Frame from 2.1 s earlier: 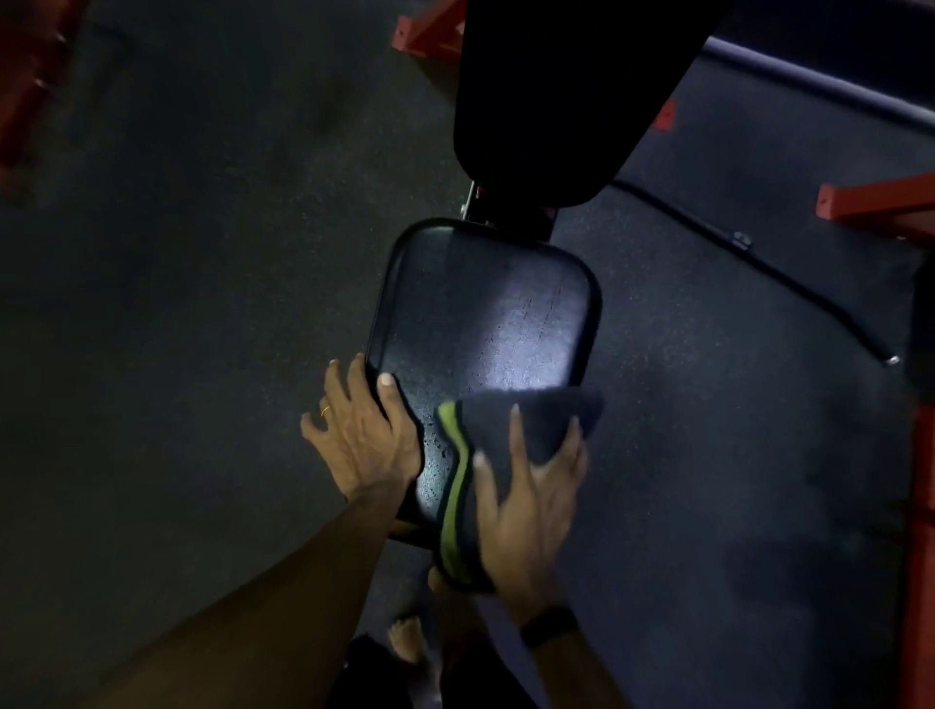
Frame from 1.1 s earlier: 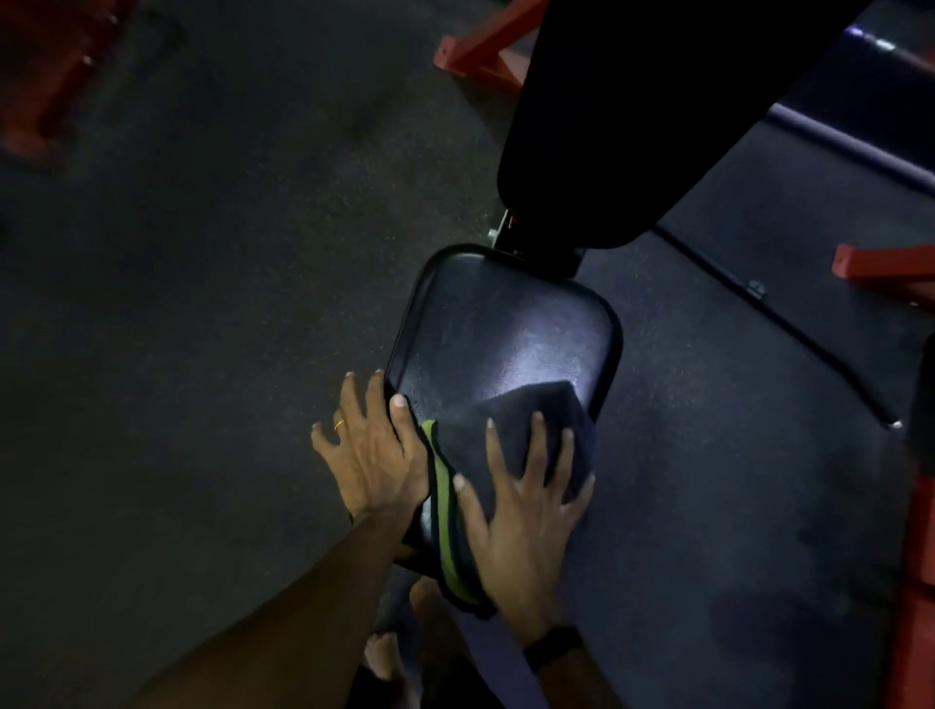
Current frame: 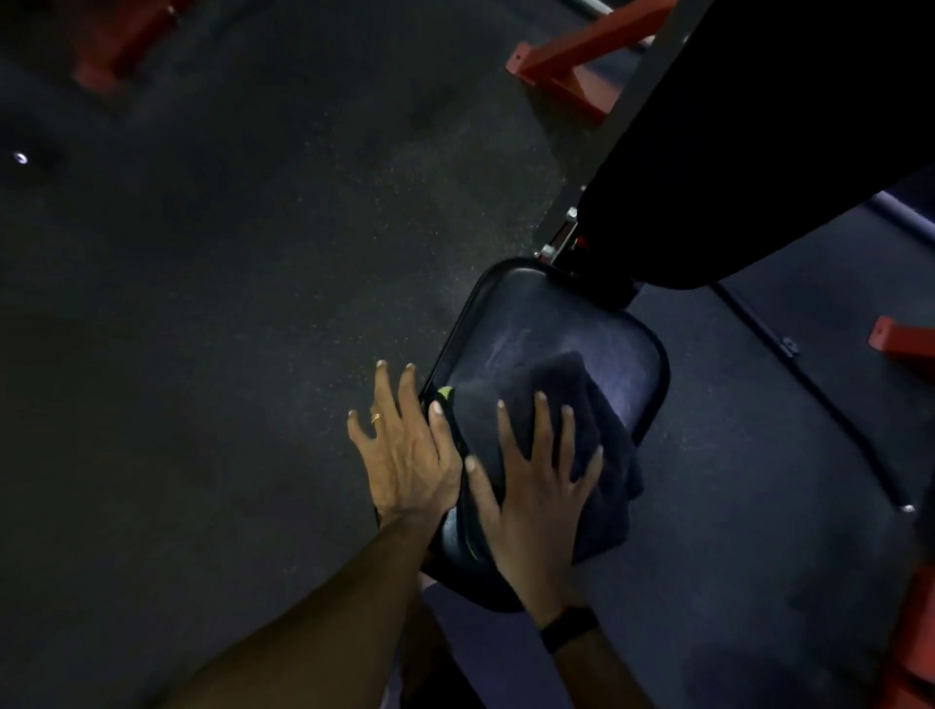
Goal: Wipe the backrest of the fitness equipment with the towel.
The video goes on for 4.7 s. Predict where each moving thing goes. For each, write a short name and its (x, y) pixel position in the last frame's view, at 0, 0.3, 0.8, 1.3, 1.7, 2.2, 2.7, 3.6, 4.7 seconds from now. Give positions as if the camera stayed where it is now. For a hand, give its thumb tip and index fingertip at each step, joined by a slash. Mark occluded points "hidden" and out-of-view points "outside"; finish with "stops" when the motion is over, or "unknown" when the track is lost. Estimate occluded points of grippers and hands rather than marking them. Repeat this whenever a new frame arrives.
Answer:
gray towel with green trim: (538, 456) (532, 295) (518, 296) (466, 525) (557, 347) (594, 362) (542, 484) (516, 555) (518, 539)
left hand: (432, 402)/(408, 373) (437, 397)/(407, 371) (446, 396)/(405, 359) (338, 382)/(317, 350) (379, 380)/(364, 354) (428, 391)/(407, 363) (409, 391)/(400, 368) (416, 391)/(405, 367) (419, 393)/(404, 368)
right hand: (469, 463)/(504, 405) (469, 277)/(500, 256) (457, 284)/(491, 266) (410, 585)/(381, 534) (515, 328)/(553, 292) (582, 350)/(616, 324) (509, 409)/(548, 388) (452, 528)/(529, 486) (460, 527)/(506, 491)

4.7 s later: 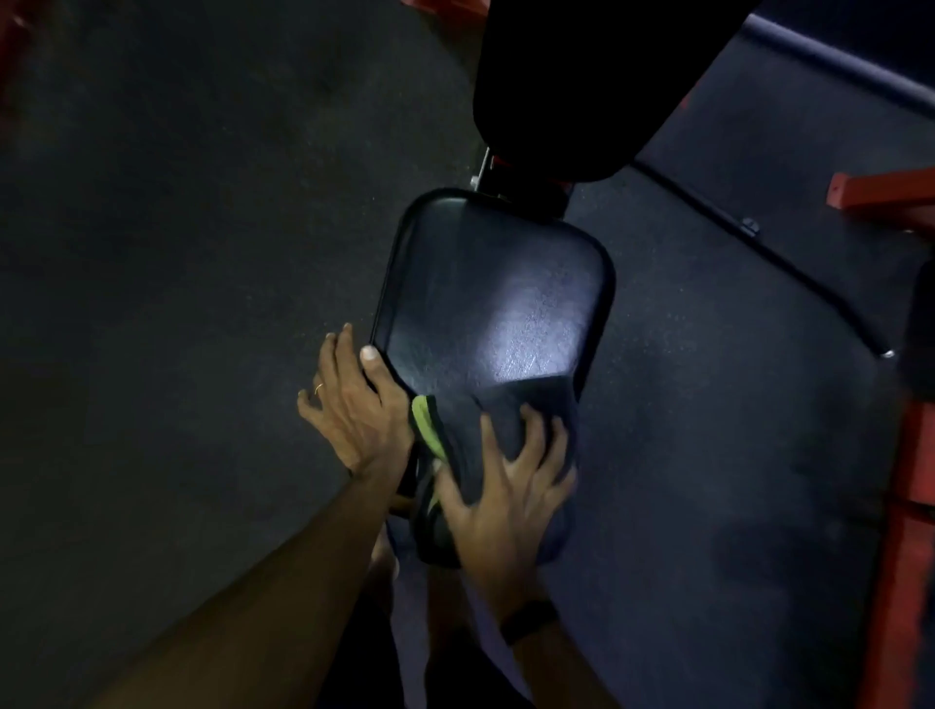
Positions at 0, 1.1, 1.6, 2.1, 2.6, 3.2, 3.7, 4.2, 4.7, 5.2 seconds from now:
gray towel with green trim: (495, 465) (494, 420) (475, 374) (416, 482) (473, 436) (547, 382) (432, 361) (439, 371) (485, 318) (492, 253)
left hand: (361, 350)/(346, 331) (354, 350)/(342, 327) (343, 359)/(329, 324) (212, 362)/(206, 324) (284, 368)/(274, 335) (337, 347)/(327, 318) (231, 371)/(246, 359) (284, 375)/(297, 336) (298, 350)/(310, 317) (354, 364)/(330, 334)
right hand: (436, 468)/(475, 424) (447, 404)/(472, 361) (424, 357)/(450, 312) (348, 530)/(342, 474) (420, 435)/(439, 380) (535, 369)/(563, 335) (374, 343)/(393, 300) (378, 350)/(400, 302) (443, 298)/(473, 260) (450, 232)/(472, 191)

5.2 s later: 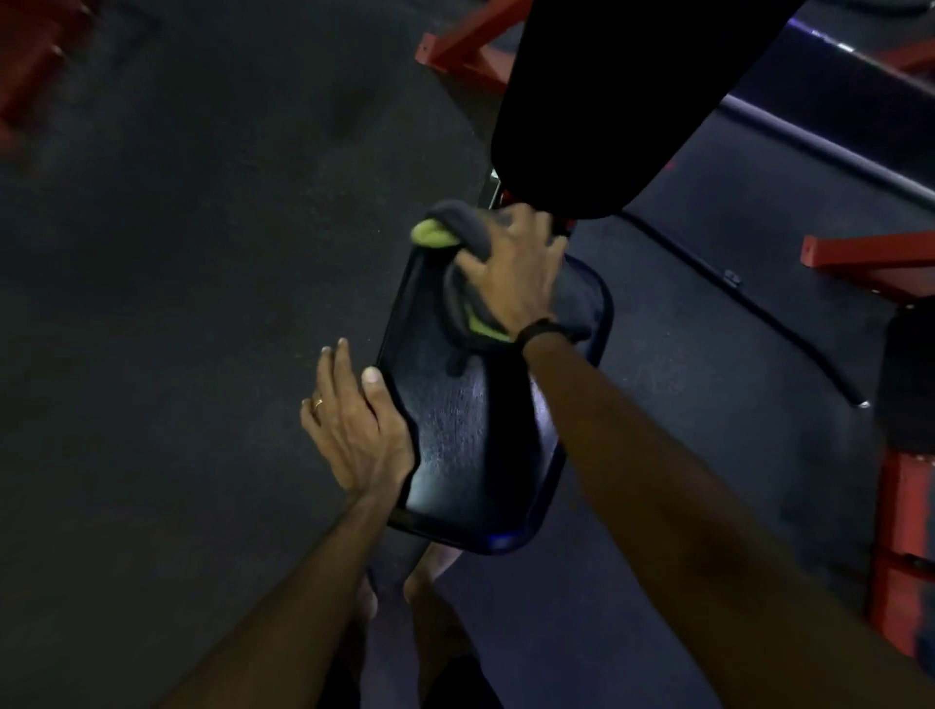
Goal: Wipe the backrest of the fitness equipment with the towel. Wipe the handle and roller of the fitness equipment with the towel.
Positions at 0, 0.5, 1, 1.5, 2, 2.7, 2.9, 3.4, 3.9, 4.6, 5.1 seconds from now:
gray towel with green trim: (500, 278) (462, 379) (390, 530) outside hidden hidden hidden hidden outside outside outside
left hand: (366, 372)/(342, 344) (356, 370)/(335, 342) (107, 489)/(133, 429) unknown
right hand: (462, 255)/(484, 221) (404, 361)/(431, 323) (321, 527)/(355, 478) outside unknown

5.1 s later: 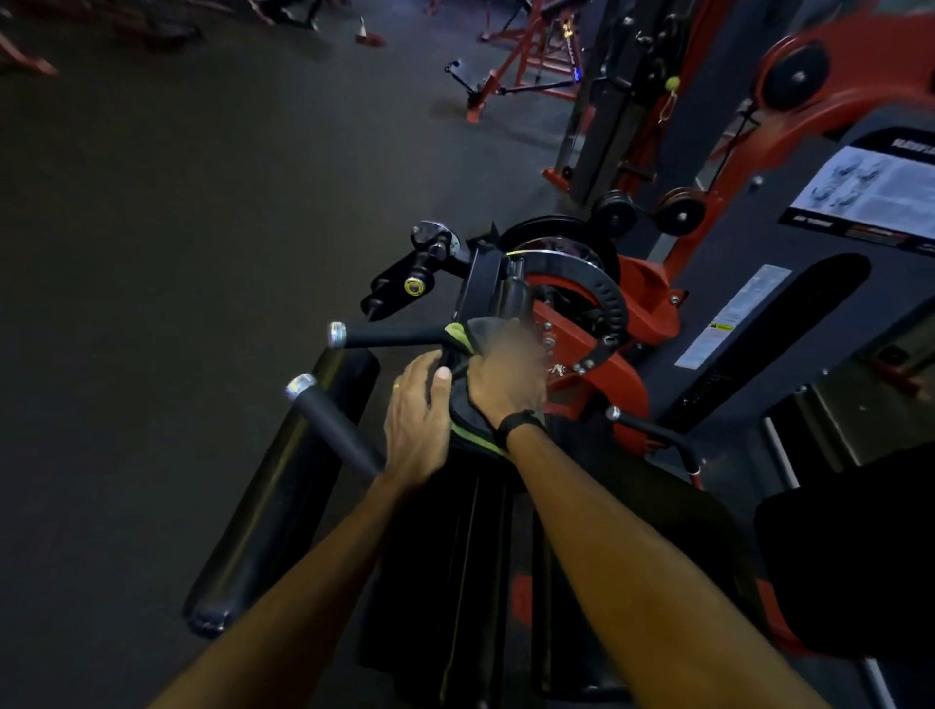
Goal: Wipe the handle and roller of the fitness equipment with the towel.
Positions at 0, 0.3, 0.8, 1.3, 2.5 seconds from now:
gray towel with green trim: (491, 383) (497, 339) (495, 311) (502, 324) (511, 320)
left hand: (444, 368)/(441, 351) (444, 362)/(430, 345) (443, 372)/(409, 366) (458, 356)/(430, 362) (457, 362)/(428, 358)
right hand: (476, 355)/(521, 321) (484, 314)/(524, 285) (491, 291)/(504, 269) (491, 303)/(499, 273) (521, 298)/(535, 289)

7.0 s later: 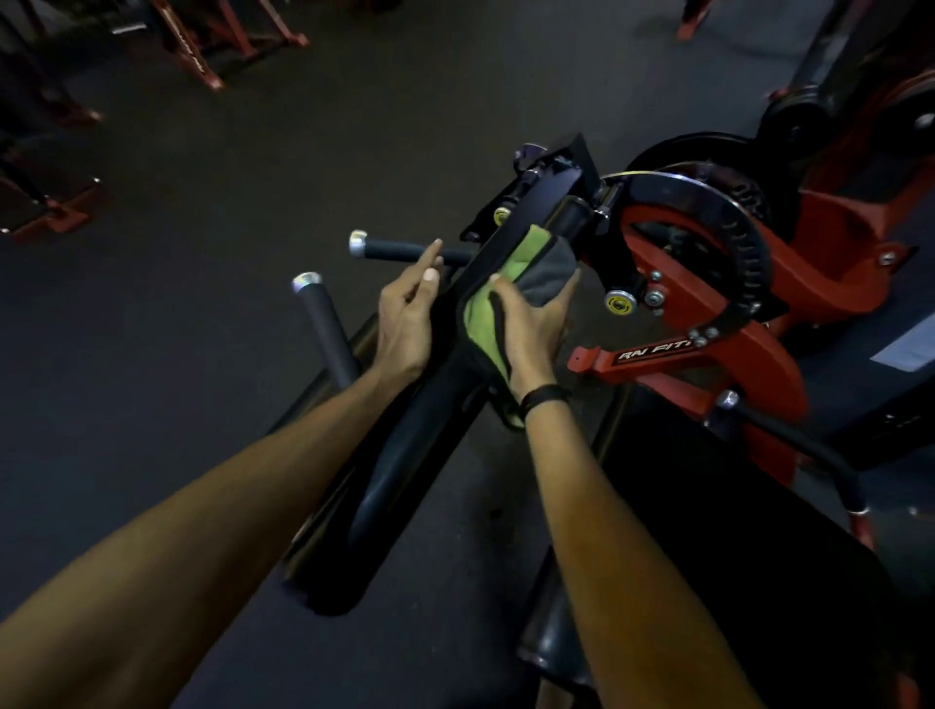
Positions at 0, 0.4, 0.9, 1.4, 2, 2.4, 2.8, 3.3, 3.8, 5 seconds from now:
gray towel with green trim: (517, 311) (382, 496) (336, 553) (334, 549) (411, 564) (225, 608) outside (165, 446) (289, 426) (379, 322)
left hand: (441, 271)/(441, 248) (269, 404)/(296, 365) (174, 477)/(218, 424) (184, 486)/(226, 427) (247, 471)/(292, 400) (104, 505)/(189, 417) outside (14, 421)/(77, 380) (211, 375)/(239, 369) (350, 285)/(371, 291)
right hand: (490, 269)/(579, 266) (334, 481)/(437, 418) (293, 606)/(338, 524) (319, 597)/(317, 528) (394, 534)/(450, 491) (171, 580)/(270, 494) outside/(35, 467) (145, 424)/(187, 377) (240, 431)/(306, 405) (368, 308)/(404, 288)

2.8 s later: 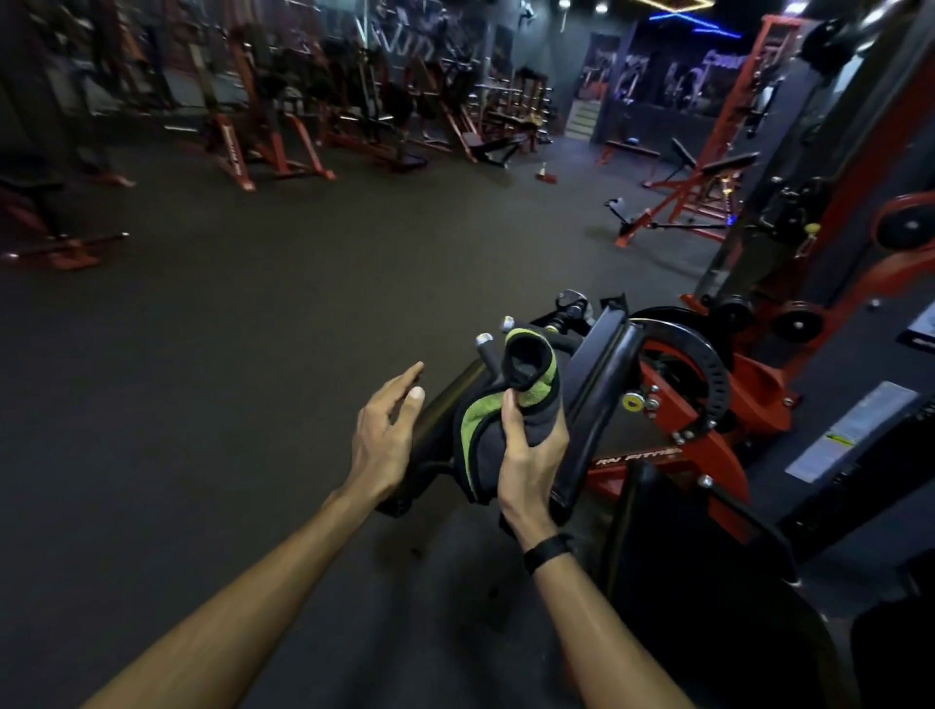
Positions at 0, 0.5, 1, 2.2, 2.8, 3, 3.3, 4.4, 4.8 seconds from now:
gray towel with green trim: (510, 414) (425, 414) (407, 448) (461, 386) (413, 442) (402, 435) (401, 450) (399, 460) (427, 428)
left hand: (419, 388)/(424, 361) (367, 375)/(369, 365) (375, 393)/(375, 397) (441, 355)/(448, 364) (423, 367)/(440, 375) (429, 371)/(447, 382) (480, 391)/(487, 404) (472, 406)/(479, 412) (466, 401)/(479, 409)
right hand: (508, 390)/(527, 369) (417, 398)/(447, 374) (370, 445)/(414, 435) (446, 376)/(478, 365) (387, 437)/(426, 426) (383, 418)/(415, 431) (425, 439)/(430, 477) (428, 457)/(416, 484) (450, 416)/(452, 441)

